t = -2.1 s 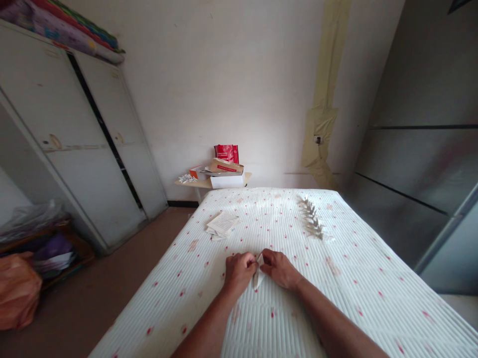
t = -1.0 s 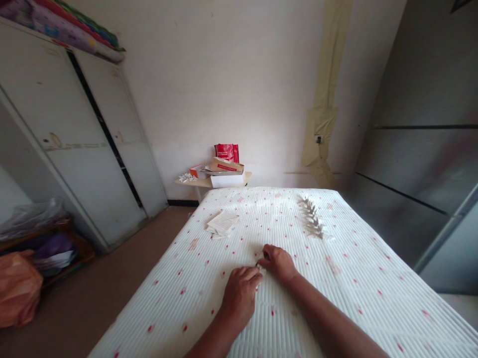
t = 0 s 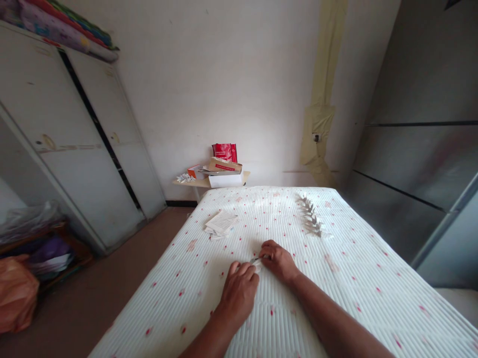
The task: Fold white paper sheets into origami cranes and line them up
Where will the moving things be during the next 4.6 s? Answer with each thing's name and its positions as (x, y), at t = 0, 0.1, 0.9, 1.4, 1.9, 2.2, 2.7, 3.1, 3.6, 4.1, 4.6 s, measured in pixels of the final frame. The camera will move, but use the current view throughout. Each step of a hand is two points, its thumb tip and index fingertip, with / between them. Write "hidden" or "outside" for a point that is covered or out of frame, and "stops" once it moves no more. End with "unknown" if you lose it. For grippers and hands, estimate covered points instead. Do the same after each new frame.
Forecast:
left hand: (256, 279)/(260, 283) (256, 281)/(262, 279) (252, 282)/(264, 269) (253, 283)/(265, 269) (252, 284)/(263, 270) (252, 284)/(264, 270) (252, 284)/(264, 269) (253, 283)/(264, 269) (250, 283)/(265, 268) (241, 283)/(258, 273) (245, 282)/(257, 271)
right hand: (265, 258)/(259, 260) (264, 260)/(259, 261) (269, 255)/(268, 256) (267, 253)/(266, 256) (267, 255)/(265, 253) (264, 263)/(264, 261) (270, 249)/(267, 250) (262, 255)/(263, 254) (271, 244)/(265, 242) (264, 252)/(257, 255) (258, 256)/(257, 255)

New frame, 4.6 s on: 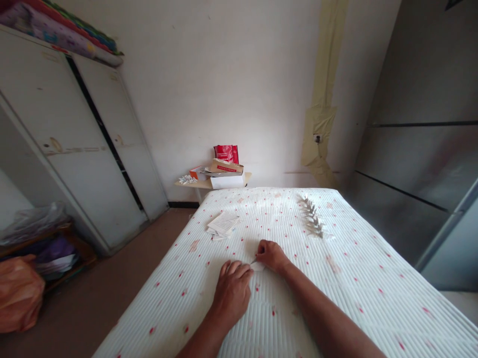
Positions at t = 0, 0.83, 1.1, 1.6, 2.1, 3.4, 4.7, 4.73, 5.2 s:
left hand: (247, 283)/(259, 271) (246, 283)/(255, 275) (246, 281)/(256, 270) (246, 281)/(253, 277) (255, 286)/(258, 266) (258, 265)/(261, 255) (257, 267)/(261, 256) (257, 267)/(261, 256) (251, 268)/(258, 256)
right hand: (260, 257)/(259, 256) (258, 264)/(257, 258) (258, 268)/(257, 258) (266, 265)/(259, 258) (261, 259)/(259, 256) (263, 255)/(264, 254) (273, 260)/(269, 261) (274, 259)/(270, 260) (283, 262)/(266, 249)

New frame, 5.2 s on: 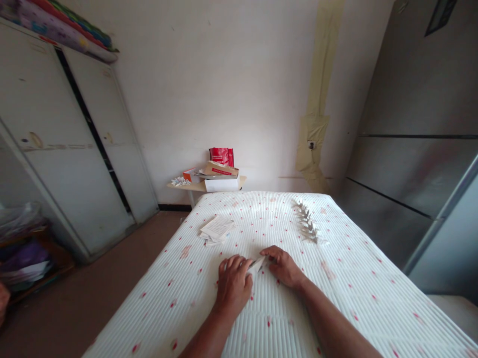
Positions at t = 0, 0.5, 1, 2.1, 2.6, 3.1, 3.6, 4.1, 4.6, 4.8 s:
left hand: (246, 275)/(253, 262) (243, 279)/(249, 272) (243, 275)/(250, 269) (244, 275)/(251, 269) (246, 273)/(253, 270) (246, 273)/(254, 271) (244, 272)/(252, 265) stops
right hand: (278, 269)/(262, 255) (272, 265)/(259, 255) (265, 261)/(259, 258) (265, 260)/(259, 260) (266, 262)/(258, 261) (266, 264)/(258, 265) stops

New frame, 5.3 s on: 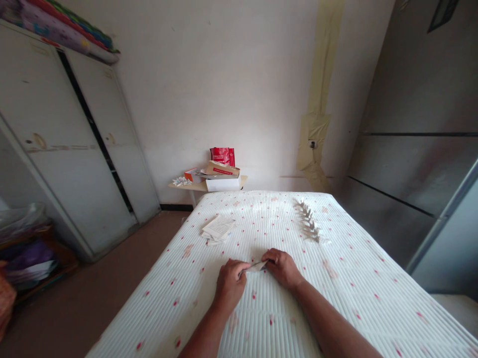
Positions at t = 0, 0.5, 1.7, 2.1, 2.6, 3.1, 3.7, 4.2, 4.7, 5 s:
left hand: (240, 274)/(252, 266) (240, 274)/(252, 267) (245, 279)/(254, 275) stops
right hand: (270, 264)/(261, 264) (270, 263)/(262, 264) (272, 262)/(265, 254) (273, 275)/(260, 266) (270, 275)/(258, 266) (267, 274)/(257, 270) stops

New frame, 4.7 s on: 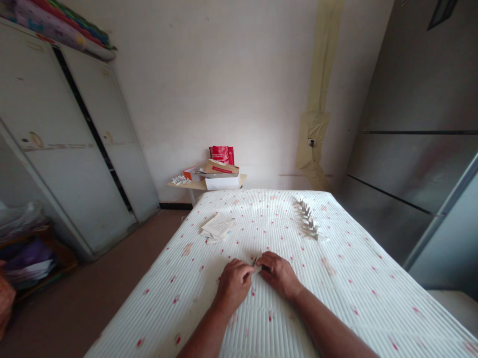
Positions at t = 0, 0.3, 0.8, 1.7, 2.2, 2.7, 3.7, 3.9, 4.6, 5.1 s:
left hand: (246, 275)/(255, 273) (246, 274)/(256, 273) (245, 274)/(257, 270) (245, 273)/(254, 273) (244, 272)/(253, 273) (244, 271)/(247, 276) (248, 270)/(249, 279) stops
right hand: (267, 272)/(256, 268) (267, 271)/(256, 268) (264, 270)/(255, 266) (263, 270)/(256, 269) (263, 271)/(256, 270) (264, 271)/(255, 270) (258, 275)/(255, 275) (257, 275)/(255, 276) (254, 272)/(257, 278) (257, 271)/(256, 279)

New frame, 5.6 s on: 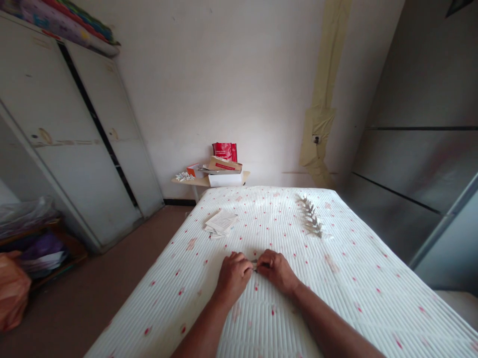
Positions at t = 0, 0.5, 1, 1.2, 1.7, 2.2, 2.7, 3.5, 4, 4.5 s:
left hand: (249, 267)/(252, 273) (250, 266)/(250, 270) (249, 266)/(249, 267) (247, 267)/(249, 265) (241, 267)/(248, 264) (241, 267)/(249, 266) (251, 274)/(256, 271) (255, 281)/(257, 266) (253, 280)/(257, 267) (247, 270)/(258, 269)
right hand: (261, 266)/(258, 272) (263, 262)/(259, 267) (262, 266)/(259, 265) (262, 267)/(259, 263) (261, 267)/(259, 262) (262, 266)/(258, 260) (267, 260)/(255, 260) (266, 263)/(258, 265) (263, 270)/(258, 272) (265, 271)/(256, 270)

